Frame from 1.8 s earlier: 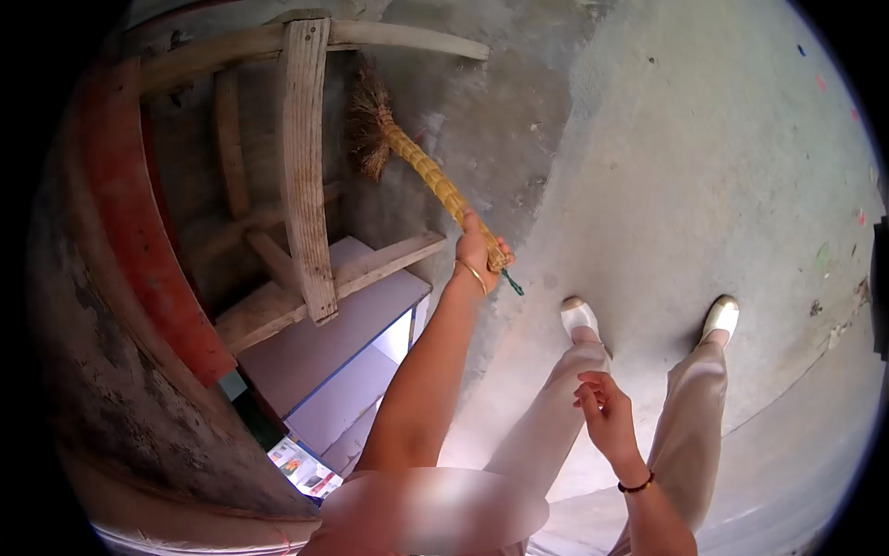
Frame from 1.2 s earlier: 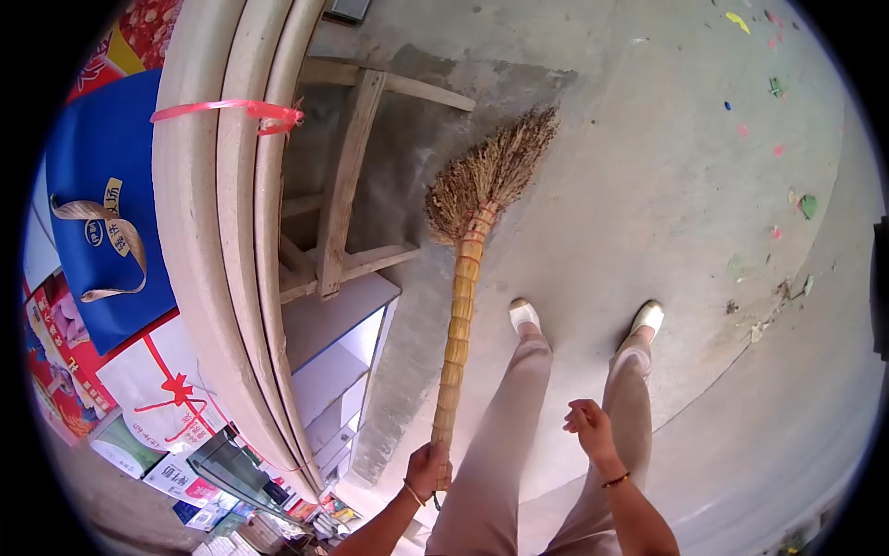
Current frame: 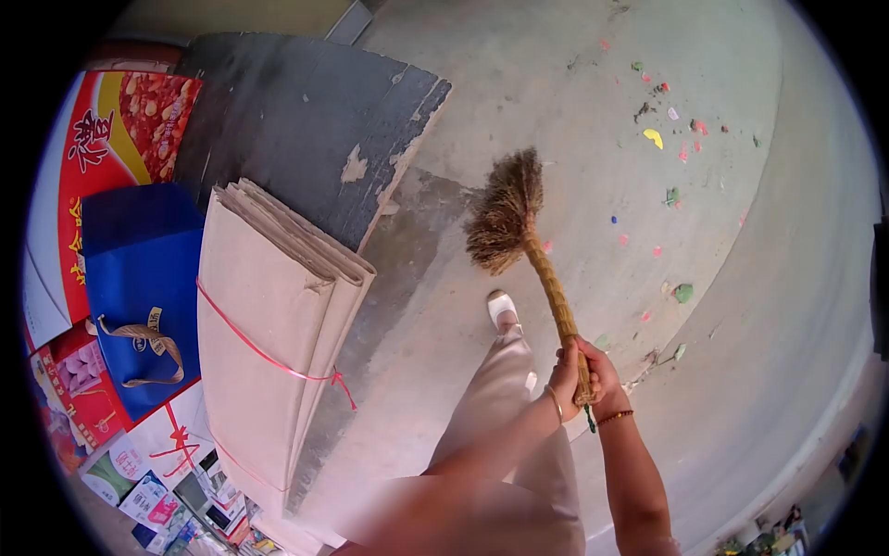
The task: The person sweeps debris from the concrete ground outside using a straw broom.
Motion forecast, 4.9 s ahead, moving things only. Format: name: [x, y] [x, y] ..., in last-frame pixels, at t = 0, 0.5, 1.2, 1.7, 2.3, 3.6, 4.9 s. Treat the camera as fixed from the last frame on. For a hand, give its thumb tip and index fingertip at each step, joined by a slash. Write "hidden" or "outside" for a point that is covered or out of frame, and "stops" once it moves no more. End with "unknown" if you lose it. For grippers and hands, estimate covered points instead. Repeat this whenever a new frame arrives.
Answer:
straw broom: [538, 257] [452, 126] outside [306, 27] outside outside outside
left hand: [572, 337]/[588, 362] [476, 225]/[508, 247] [566, 16]/[596, 30] [329, 28]/[340, 14] outside outside outside
right hand: [578, 339]/[566, 352] [489, 220]/[483, 228] [562, 31]/[554, 36] [338, 23]/[343, 20] outside outside outside

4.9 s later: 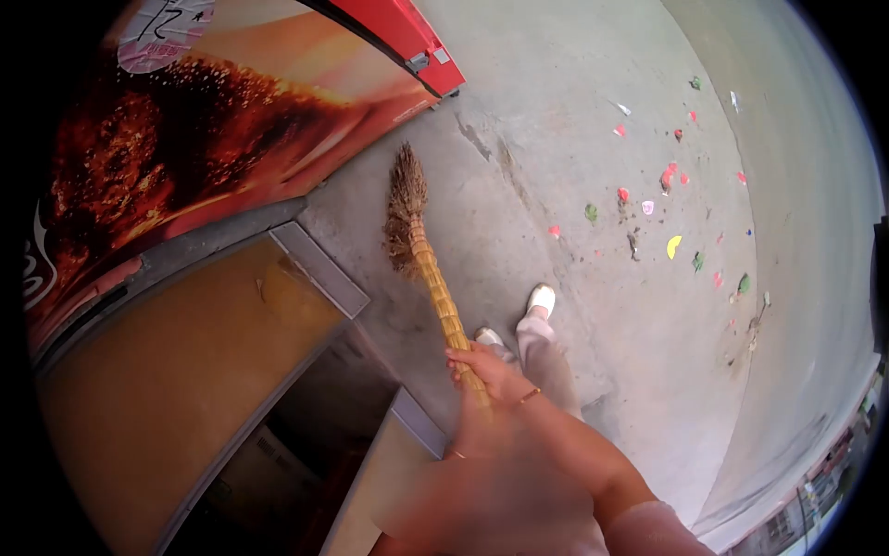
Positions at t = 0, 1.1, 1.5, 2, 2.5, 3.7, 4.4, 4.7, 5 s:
straw broom: [426, 261] [617, 329] [702, 193] [681, 383] [763, 296] [763, 393] [794, 365] [763, 432] [782, 378]
left hand: [470, 384]/[496, 397] [584, 355]/[574, 355] [626, 291]/[623, 294] [656, 399]/[653, 400] [703, 385]/[704, 386] [732, 437]/[731, 436] [762, 421]/[761, 425] [751, 453]/[751, 453] [779, 404]/[780, 405]
right hand: [448, 350]/[446, 348] [574, 328]/[564, 330] [625, 234]/[619, 234] [652, 374]/[647, 379] [722, 348]/[715, 339] [746, 420]/[739, 418] [769, 405]/[763, 395] [750, 438]/[745, 437] [773, 382]/[763, 383]

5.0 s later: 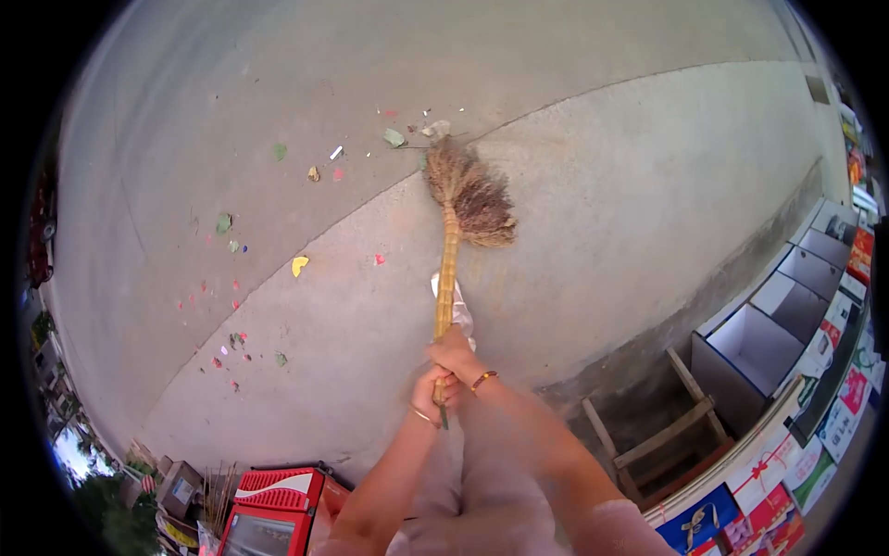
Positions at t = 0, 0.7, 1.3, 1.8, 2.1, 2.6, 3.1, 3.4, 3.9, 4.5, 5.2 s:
straw broom: [450, 243] [572, 132] [465, 74] [539, 34] [410, 10] outside outside outside outside outside [126, 73]
left hand: [448, 367]/[446, 374] [583, 221]/[579, 228] [600, 224]/[601, 228] [562, 101]/[564, 105] [523, 75]/[528, 78] [654, 12]/[651, 13] outside outside outside outside [152, 26]/[152, 26]
right hand: [429, 344]/[448, 335] [562, 211]/[566, 213] [561, 198]/[553, 183] [534, 101]/[548, 104] [478, 81]/[476, 83] [632, 19]/[634, 24] [408, 0]/[420, 7] outside outside outside [142, 49]/[150, 52]

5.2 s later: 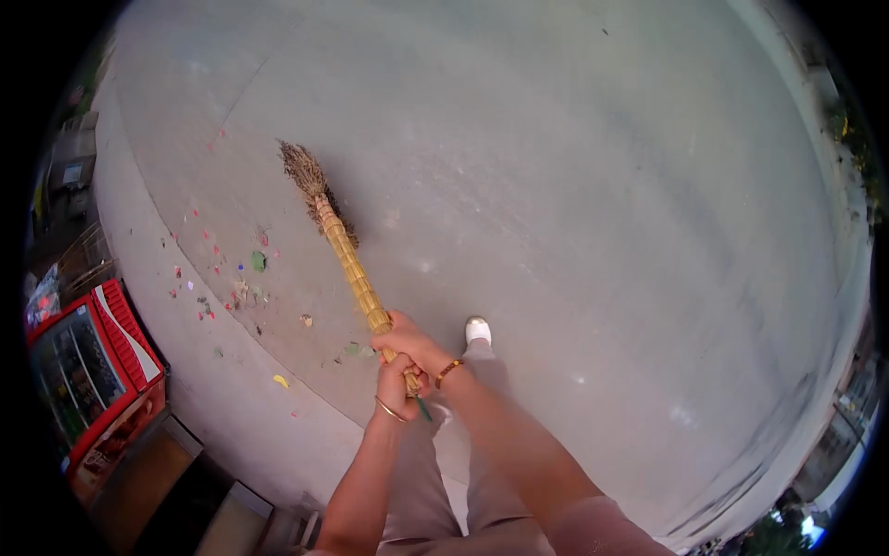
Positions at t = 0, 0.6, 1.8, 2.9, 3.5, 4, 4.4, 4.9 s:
straw broom: [342, 247] [405, 136] [221, 228] [301, 424] [249, 430] [285, 467] [215, 454] [236, 474]
left hand: [413, 356]/[413, 360] [388, 218]/[387, 224] [343, 235]/[344, 231] [362, 454]/[367, 459] [309, 464]/[313, 464] [284, 459]/[285, 461] [258, 496]/[261, 496] [247, 472]/[248, 475]
right hand: [372, 342]/[377, 327] [388, 211]/[394, 216] [312, 259]/[323, 259] [358, 463]/[365, 457] [304, 458]/[306, 450] [289, 463]/[292, 465] [251, 494]/[255, 489] [242, 478]/[244, 482]

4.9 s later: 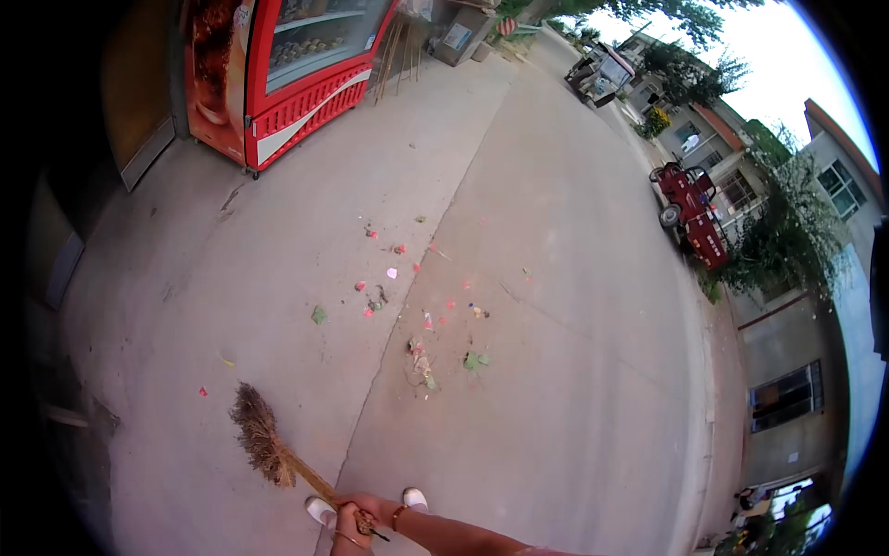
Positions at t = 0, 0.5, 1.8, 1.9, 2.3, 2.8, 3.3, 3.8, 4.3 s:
straw broom: [296, 464] [241, 409] [114, 339] [138, 319] [251, 199] [283, 163] [319, 93] [355, 80] [391, 81]
left hand: [357, 504]/[360, 509] [275, 534]/[281, 528] [146, 357]/[142, 360] [179, 348]/[175, 352] [189, 284]/[184, 287] [285, 179]/[281, 176] [310, 107]/[311, 106] [333, 77]/[333, 77] [360, 83]/[358, 82]
right hand: [341, 499]/[350, 511] [266, 529]/[263, 526] [296, 380]/[296, 384] [272, 385]/[274, 390] [187, 254]/[175, 265] [273, 198]/[270, 197] [301, 114]/[297, 116] [328, 84]/[323, 86] [362, 83]/[358, 85]

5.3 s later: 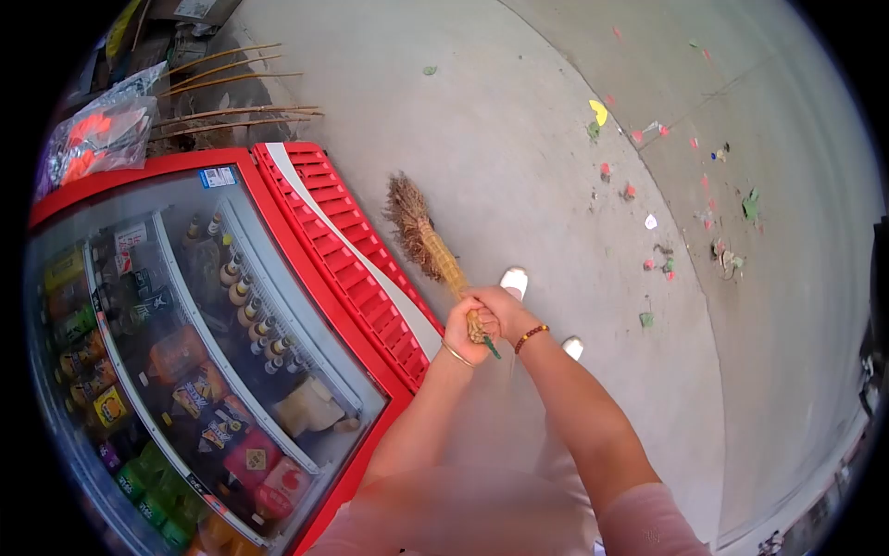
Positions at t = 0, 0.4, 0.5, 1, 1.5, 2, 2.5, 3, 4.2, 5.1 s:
straw broom: [435, 250] [643, 303] [643, 373] [617, 246] [686, 404] [716, 358] [752, 319] [724, 290] [800, 209] [812, 149]
left hand: [484, 307]/[479, 314] [542, 459]/[534, 462] [566, 473]/[559, 474] [567, 354]/[565, 355] [617, 468]/[614, 467] [682, 391]/[679, 392] [683, 402]/[678, 411] [699, 350]/[699, 348] [784, 327]/[784, 332] [819, 247]/[819, 252]
right hand: [469, 296]/[476, 307] [537, 426]/[543, 420] [563, 444]/[563, 441] [559, 316]/[553, 322] [621, 441]/[616, 440] [675, 365]/[666, 367] [706, 377]/[697, 376] [681, 312]/[670, 315] [785, 298]/[774, 294] [810, 219]/[800, 218]

